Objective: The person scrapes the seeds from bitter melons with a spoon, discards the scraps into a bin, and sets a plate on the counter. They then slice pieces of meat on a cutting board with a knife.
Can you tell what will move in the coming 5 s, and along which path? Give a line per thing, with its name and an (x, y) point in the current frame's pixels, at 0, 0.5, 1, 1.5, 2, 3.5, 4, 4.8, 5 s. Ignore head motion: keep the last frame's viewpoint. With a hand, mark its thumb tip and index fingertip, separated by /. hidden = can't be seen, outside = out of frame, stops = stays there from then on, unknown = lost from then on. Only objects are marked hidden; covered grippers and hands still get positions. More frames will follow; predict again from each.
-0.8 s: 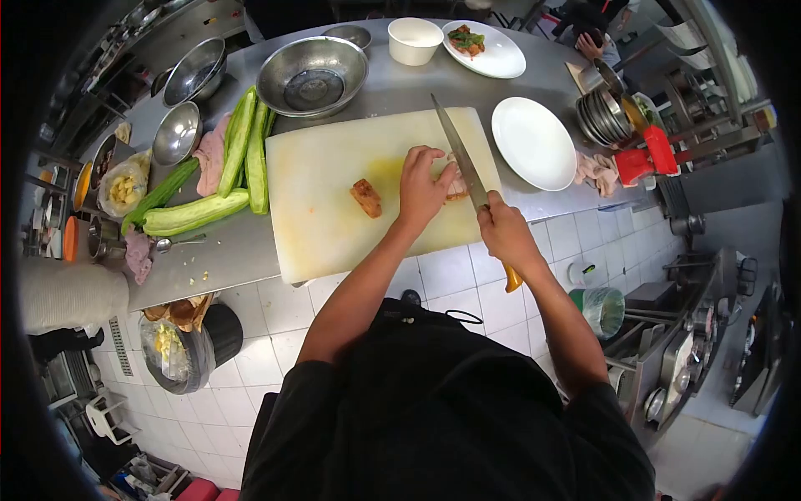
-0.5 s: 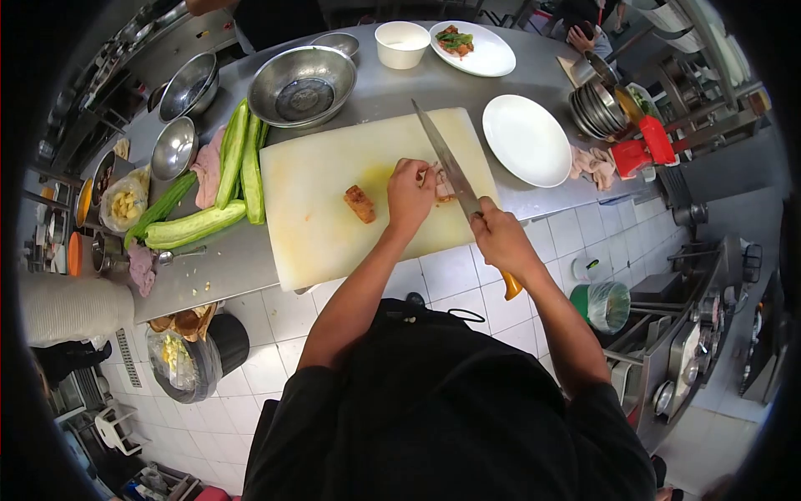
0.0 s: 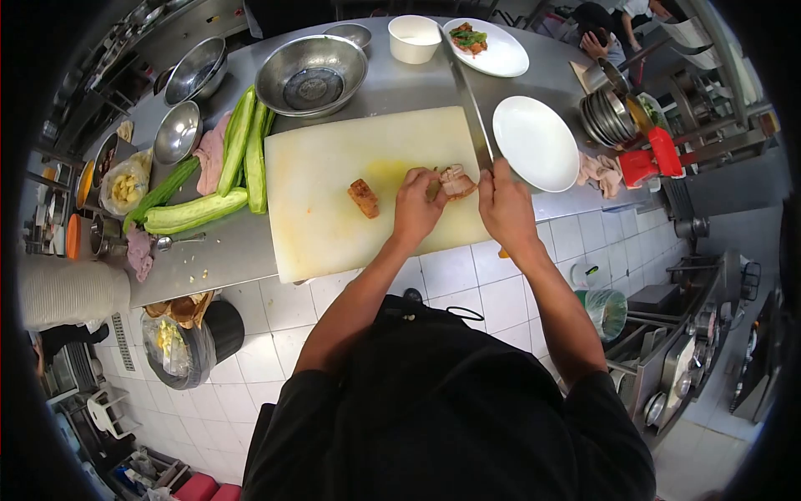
large knife with orange handle: (484, 157) (471, 189) (502, 204) (493, 234) (471, 250) (421, 215) (418, 230) (408, 221) (416, 221)
browned pork piece: (363, 198) (363, 198) (363, 198) (386, 187) (406, 203) stops
left hand: (441, 190)/(437, 177) (446, 190)/(442, 177) (349, 226)/(340, 209) (379, 197)/(381, 172) (400, 229)/(392, 204) (400, 225)/(395, 203) (394, 223)/(390, 206) stops
right hand: (484, 179)/(490, 177) (476, 204)/(477, 191) (508, 225)/(512, 227) (499, 255)/(501, 254) (479, 271)/(483, 265) (425, 230)/(433, 218) (425, 244)/(431, 240) (411, 240)/(418, 227) (424, 240)/(428, 227)

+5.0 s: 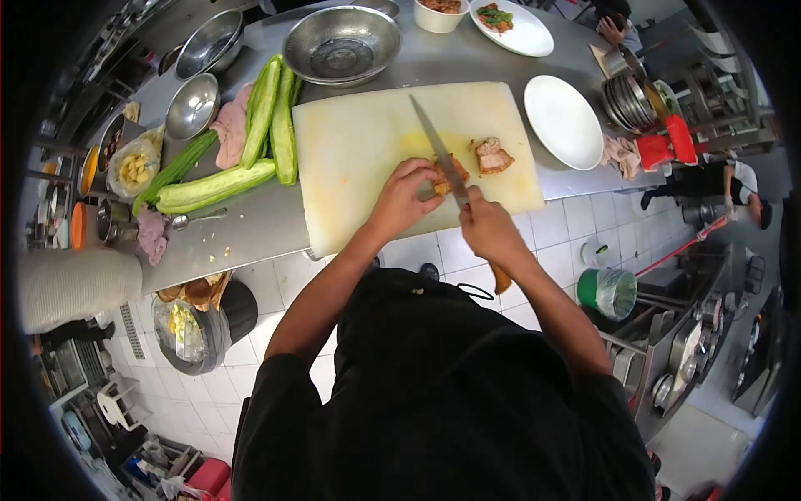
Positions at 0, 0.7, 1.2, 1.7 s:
large knife with orange handle: (459, 192) (484, 196) (509, 208) (479, 184)
left hand: (439, 196)/(435, 181) (149, 234)/(145, 232) (148, 217)/(135, 214) (459, 193)/(445, 158)
right hand: (468, 210)/(471, 198) (494, 222)/(494, 222) (517, 232)/(519, 232) (486, 195)/(490, 187)

